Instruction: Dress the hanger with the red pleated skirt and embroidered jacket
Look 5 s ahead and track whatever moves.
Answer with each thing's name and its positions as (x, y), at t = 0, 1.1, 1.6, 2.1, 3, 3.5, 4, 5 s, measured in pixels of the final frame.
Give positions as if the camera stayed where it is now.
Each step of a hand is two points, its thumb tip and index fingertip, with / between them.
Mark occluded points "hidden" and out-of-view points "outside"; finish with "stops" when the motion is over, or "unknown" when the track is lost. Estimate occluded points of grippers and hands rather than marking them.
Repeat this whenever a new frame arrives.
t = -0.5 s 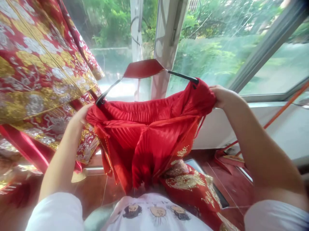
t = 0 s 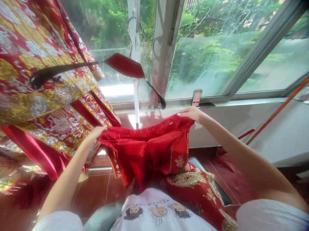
red pleated skirt with gold embroidery: (147, 151) (144, 147) (133, 131) (149, 133) (162, 124) (149, 123) (147, 123) (146, 121)
brown and black clothes hanger: (126, 66) (142, 70) (140, 70) (138, 71) (141, 69) (133, 68) (132, 69) (137, 69)
left hand: (108, 128)/(106, 131) (89, 118)/(88, 122) (59, 56)/(55, 57) (140, 104)/(140, 105) (181, 72)/(174, 75) (166, 74)/(162, 79) (167, 75)/(167, 75) (163, 72)/(169, 71)
right hand: (177, 114)/(181, 115) (198, 81)/(196, 93) unknown

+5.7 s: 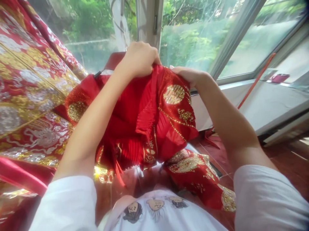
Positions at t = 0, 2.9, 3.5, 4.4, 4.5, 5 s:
red pleated skirt with gold embroidery: (142, 119) (138, 118) (139, 116) (141, 114) (141, 115) (144, 112)
brown and black clothes hanger: (121, 61) (130, 63) stops
left hand: (151, 68)/(161, 65) (93, 80)/(87, 91) (85, 95)/(81, 94) unknown
right hand: (167, 67)/(170, 82) (157, 78)/(151, 69) (177, 71)/(181, 82) (157, 130)/(166, 124) (165, 125)/(166, 123) (153, 135)/(148, 132)

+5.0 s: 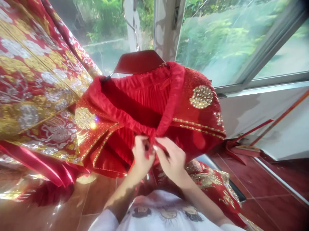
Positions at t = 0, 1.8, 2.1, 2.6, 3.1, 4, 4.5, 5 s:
red pleated skirt with gold embroidery: (152, 119) (148, 114) (147, 114) (150, 114) (152, 115) (154, 117) (154, 114) (153, 113)
right hand: (159, 147)/(154, 143) (153, 137)/(156, 141) (153, 138)/(155, 141) (149, 131)/(150, 134) (157, 144)/(158, 131) (155, 171)/(154, 174) (150, 169)/(151, 177) (147, 158)/(151, 169)

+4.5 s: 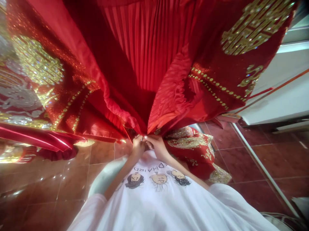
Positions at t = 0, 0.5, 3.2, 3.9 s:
left hand: (145, 138)/(145, 144) (144, 134)/(144, 137) (137, 119)/(139, 119) (143, 126)/(147, 132)
right hand: (145, 136)/(146, 142) (143, 127)/(146, 137) (137, 130)/(139, 137) (140, 118)/(140, 124)

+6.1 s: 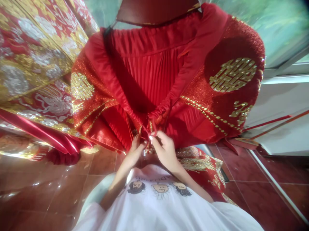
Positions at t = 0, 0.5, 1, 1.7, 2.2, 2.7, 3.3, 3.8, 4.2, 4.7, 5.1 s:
red pleated skirt with gold embroidery: (162, 93) (161, 98) (157, 98) (156, 100) (154, 101) (153, 110) (157, 110) (157, 113) (154, 117) (153, 112) (153, 103)
left hand: (146, 140)/(145, 137) (110, 120)/(109, 121) (142, 115)/(137, 109) (125, 104)/(116, 105) (113, 100)/(116, 100) (153, 96)/(147, 99) (149, 100)/(149, 104) (148, 104)/(147, 109) (147, 106)/(146, 108) (145, 104)/(144, 110) (133, 100)/(132, 106)
right hand: (151, 137)/(150, 140) (175, 122)/(172, 120) (168, 112)/(164, 114) (173, 109)/(174, 117) (168, 116)/(176, 109) (152, 91)/(153, 66) (156, 96)/(183, 50) (153, 103)/(155, 64) (153, 103)/(144, 79) (153, 100)/(154, 82) (167, 96)/(164, 83)

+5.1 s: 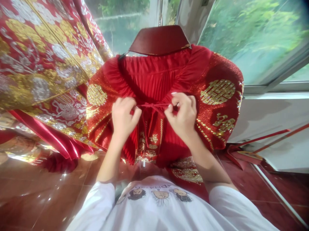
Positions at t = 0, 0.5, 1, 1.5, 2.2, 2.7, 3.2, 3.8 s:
left hand: (138, 109)/(138, 113) (142, 105)/(137, 109) (142, 104)/(138, 102) (140, 105)/(132, 105) (108, 57)/(106, 69) (105, 64)/(100, 78) (100, 69)/(97, 65) (113, 110)/(112, 115)
right hand: (168, 107)/(165, 96) (170, 101)/(166, 95) (172, 97)/(167, 94) (173, 97)/(174, 93) (208, 54)/(207, 61) (213, 54)/(223, 71) (217, 61)/(211, 60) (192, 109)/(203, 92)

